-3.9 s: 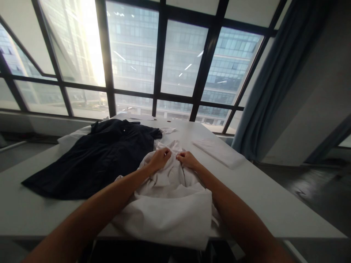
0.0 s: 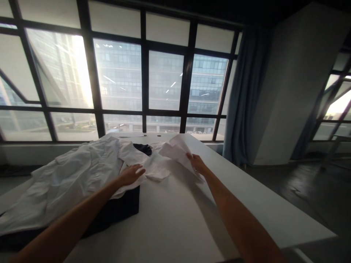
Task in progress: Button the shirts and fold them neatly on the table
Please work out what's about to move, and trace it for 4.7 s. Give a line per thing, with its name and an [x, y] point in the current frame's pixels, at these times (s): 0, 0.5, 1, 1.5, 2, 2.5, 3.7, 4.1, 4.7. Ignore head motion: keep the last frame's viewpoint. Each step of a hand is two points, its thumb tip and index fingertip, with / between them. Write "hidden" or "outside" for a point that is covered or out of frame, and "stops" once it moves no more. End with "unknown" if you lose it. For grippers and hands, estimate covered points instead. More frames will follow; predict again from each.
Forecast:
pale pinkish-white shirt: [179, 156] [152, 185] [160, 167] [157, 172] [161, 184] [151, 201] [147, 210] [151, 210] [152, 194]
left hand: [144, 169]/[143, 168] [150, 175]/[150, 174] [122, 161]/[122, 161] [127, 159]/[124, 152] [139, 184]/[145, 181] [109, 166]/[116, 161] [113, 177]/[112, 181] [134, 173]/[133, 167] [133, 151]/[133, 145]
right hand: [186, 153]/[185, 159] [152, 176]/[153, 171] unknown

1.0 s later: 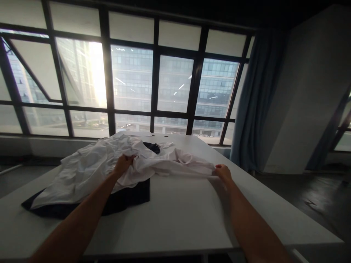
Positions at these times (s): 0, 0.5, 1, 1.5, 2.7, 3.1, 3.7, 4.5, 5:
pale pinkish-white shirt: [170, 164] [166, 169] [170, 178] [161, 193] [157, 200] [160, 201] [162, 187] [166, 196] [162, 198]
left hand: [136, 156]/[135, 156] [141, 154]/[138, 148] [150, 177]/[155, 175] [125, 159]/[131, 155] [130, 168]/[128, 172] [145, 167]/[144, 162] [147, 147]/[146, 142] [156, 182]/[154, 174] [161, 176]/[160, 175]

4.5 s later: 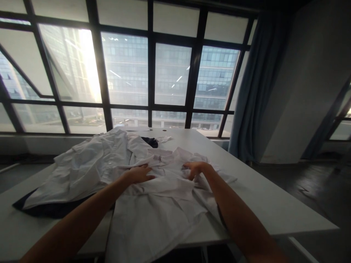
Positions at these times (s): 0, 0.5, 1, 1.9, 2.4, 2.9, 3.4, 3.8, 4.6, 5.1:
left hand: [155, 177]/[153, 169] [159, 171]/[159, 170] [159, 168]/[159, 168] [162, 169]/[161, 170] [157, 166]/[158, 167] [151, 157]/[152, 155] [169, 180]/[164, 180] [167, 178]/[166, 180] [164, 170]/[163, 173] [164, 171]/[164, 173]
right hand: [191, 180]/[181, 169] [160, 171]/[163, 172] [161, 165]/[165, 171] [164, 169]/[165, 171] [174, 163]/[174, 165] [164, 170]/[168, 175] [170, 168]/[167, 169] [168, 167]/[168, 170] [165, 172]/[167, 175] [166, 175]/[166, 176]

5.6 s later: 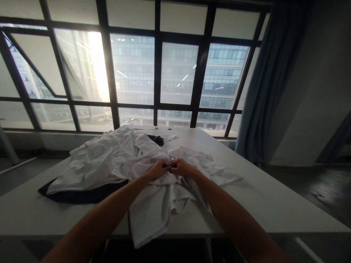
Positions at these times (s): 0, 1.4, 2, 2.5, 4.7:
pale pinkish-white shirt: [171, 186] [172, 187] [173, 187] [173, 188] [125, 154]
left hand: [170, 168]/[170, 171] [172, 169]/[172, 172] [172, 169]/[172, 173] [172, 170]/[172, 173] [131, 156]/[127, 148]
right hand: [172, 170]/[173, 172] [173, 170]/[176, 172] [174, 170]/[175, 173] [174, 171]/[175, 174] [149, 166]/[151, 156]

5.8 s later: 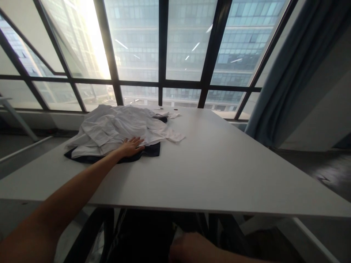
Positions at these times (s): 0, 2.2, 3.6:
left hand: [143, 146]/[144, 139] [136, 143]/[139, 143] [130, 129]/[129, 130]
right hand: [172, 262]/outside [151, 185]/[142, 184] [178, 141]/[175, 137]

